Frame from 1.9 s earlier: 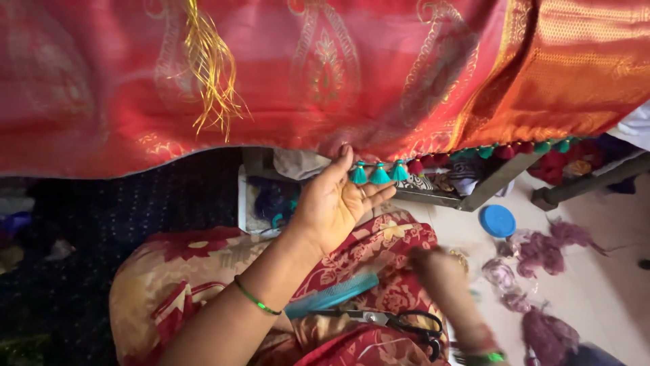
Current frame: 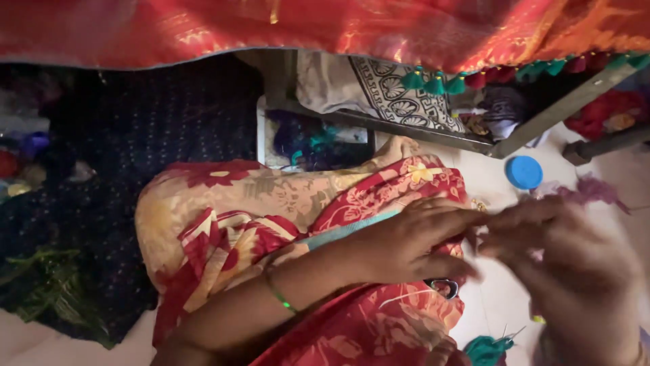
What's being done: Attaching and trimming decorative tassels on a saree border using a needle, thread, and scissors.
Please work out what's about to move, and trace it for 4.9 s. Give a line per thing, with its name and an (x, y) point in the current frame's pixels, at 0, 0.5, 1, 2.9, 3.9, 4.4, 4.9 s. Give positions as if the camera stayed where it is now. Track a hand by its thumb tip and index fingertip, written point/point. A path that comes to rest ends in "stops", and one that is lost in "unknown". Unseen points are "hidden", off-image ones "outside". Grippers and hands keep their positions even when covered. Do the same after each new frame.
teal plastic comb: (347, 231) (347, 231) (347, 231) (347, 231) (347, 231) (364, 232) (349, 237)
maroon thread bundle with needle: (481, 229) (448, 172) (548, 172) hidden outside (423, 192) (376, 193)
teal thread bundle with needle: hidden (438, 224) (438, 224) (438, 224) (512, 285) (545, 233) (545, 233)
left hand: (475, 270)/(486, 227) (323, 212)/(320, 217) (399, 160)/(407, 135) (382, 172)/(388, 139) outside (375, 169)/(387, 170) (300, 175)/(310, 173)

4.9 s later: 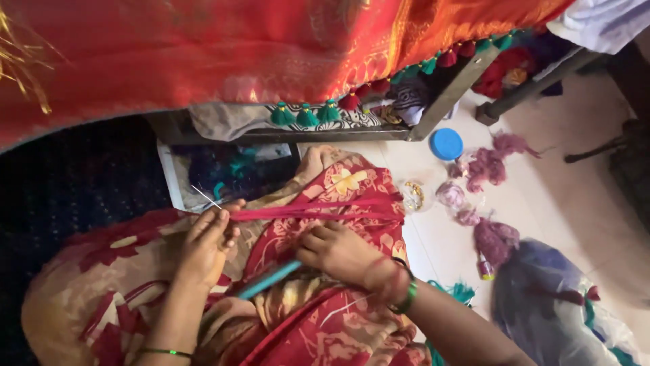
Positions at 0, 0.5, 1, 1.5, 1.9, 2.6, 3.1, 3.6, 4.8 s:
teal plastic comb: (276, 277) (396, 174) (414, 164) (384, 162) (370, 173) (396, 165) (427, 171) (420, 174) (436, 164)
maroon thread bundle with needle: (310, 211) (318, 220) (301, 229) (296, 231) (289, 230) (290, 229) (287, 229) (287, 226) (329, 219)
left hand: (222, 213)/(233, 208) (232, 229)/(242, 233) (207, 245)/(217, 248) (201, 256)/(205, 262) (192, 256)/(204, 259) (189, 256)/(198, 259) (189, 256)/(196, 259) (186, 259)/(195, 260) (236, 230)/(249, 235)
right hand: (317, 257)/(310, 251) (414, 214)/(418, 212) (410, 208)/(414, 207) (398, 211)/(399, 207) (395, 214)/(397, 208) (403, 209)/(409, 193) (423, 209)/(427, 207) (423, 211)/(427, 206) (430, 193)/(429, 178)

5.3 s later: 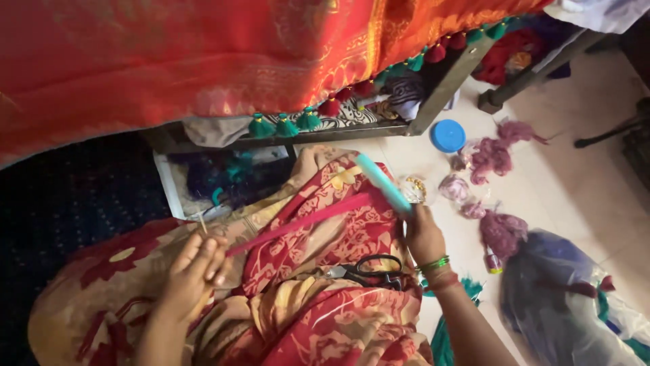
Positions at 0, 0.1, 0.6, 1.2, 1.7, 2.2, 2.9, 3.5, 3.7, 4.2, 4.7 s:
teal plastic comb: (385, 186) (412, 179) (406, 168) (421, 161) (422, 172) (369, 189) (325, 298) (273, 320) stops
maroon thread bundle with needle: (305, 222) (314, 225) (314, 231) (303, 238) (295, 240) (290, 238) (169, 230) (340, 198) (404, 157) (267, 217) (250, 219)
left hand: (216, 243)/(227, 246) (216, 253)/(227, 255) (233, 264)/(241, 267) (212, 265)/(223, 268) (199, 268)/(209, 270) (194, 268)/(204, 269) (158, 234)/(168, 229) (280, 238)/(279, 231) (264, 232)/(261, 227) (244, 174)/(255, 177) (233, 195)/(243, 191)
right hand: (404, 219)/(404, 215) (417, 213)/(421, 210) (406, 201)/(413, 193) (415, 203)/(419, 202) (415, 207)/(414, 205) (398, 225)/(400, 214) (370, 279)/(360, 271) (511, 98)/(467, 105) (494, 122)/(451, 128) (299, 179)/(294, 184) (291, 181)/(286, 191)

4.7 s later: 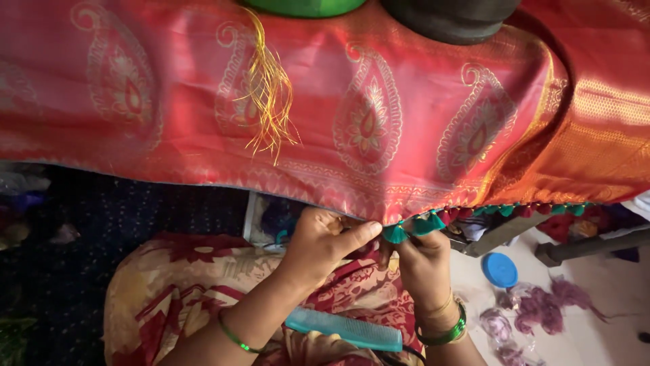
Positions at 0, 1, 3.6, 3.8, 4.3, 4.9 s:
maroon thread bundle with needle: (364, 249) (366, 236) (379, 267) (353, 276) (334, 283) (342, 224)
left hand: (376, 229)/(383, 229) (375, 197)/(386, 222) (346, 195)/(353, 188) (350, 204)/(360, 204) (339, 211)/(345, 206) (367, 178)/(368, 167)
right hand: (393, 231)/(388, 237) (408, 206)/(411, 200) outside (393, 343)/(386, 344) (361, 186)/(345, 194) (362, 294)/(361, 281)

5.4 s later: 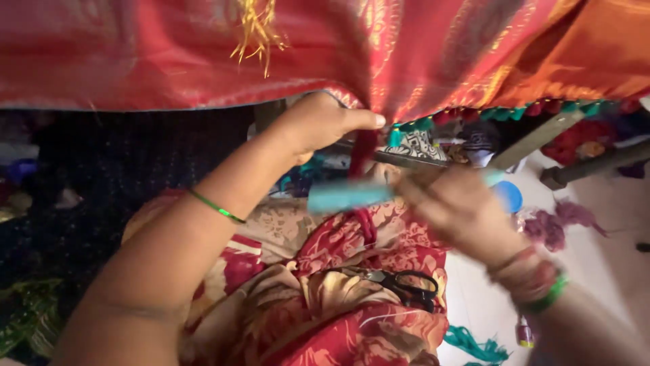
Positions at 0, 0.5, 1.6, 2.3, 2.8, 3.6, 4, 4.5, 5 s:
teal plastic comb: (371, 194) (413, 149) (335, 279) (331, 261) stops
maroon thread bundle with needle: (361, 168) (362, 189) (369, 191) (366, 192) (386, 185) (384, 184) (375, 198) (364, 212) (365, 182)
left hand: (379, 122)/(378, 132) (369, 115)/(371, 124) (369, 159)/(373, 164) (374, 139)/(373, 133) (369, 155)/(376, 142) (370, 142)/(369, 129) (355, 166)/(364, 151) (358, 162)/(364, 172) (372, 156)/(371, 165)
right hand: (414, 205)/(401, 186) (433, 162)/(415, 141) (364, 275)/(354, 248) (373, 174)/(360, 172) (404, 191)/(381, 211) (397, 211)/(384, 226) (379, 228)/(366, 244) (379, 157)/(368, 143) (370, 170)/(367, 162)

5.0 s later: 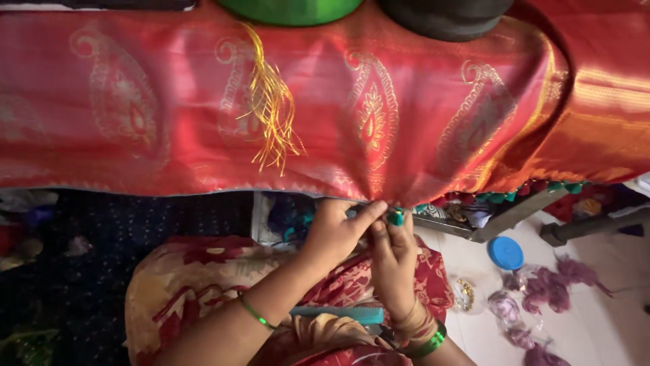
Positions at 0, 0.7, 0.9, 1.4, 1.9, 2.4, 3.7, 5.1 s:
maroon thread bundle with needle: (374, 234) (374, 243) (381, 260) (373, 253) (375, 261) (374, 257) (374, 245) hidden
single gold thread strand: hidden hidden hidden hidden (317, 150) (348, 190) (387, 221) (363, 190)
left hand: (381, 210)/(379, 218) (384, 215)/(388, 217) (390, 210)/(393, 222) (395, 205)/(394, 203) (391, 205)/(391, 201) (386, 207)/(389, 214) (385, 207)/(387, 217) (371, 208)/(368, 201)
right hand: (379, 222)/(376, 215) (388, 219)/(374, 225) (390, 232)/(377, 240) (385, 158)/(384, 144) (346, 161)/(331, 155) (414, 254)/(408, 250) (377, 253)/(393, 230) (380, 187)/(369, 179)

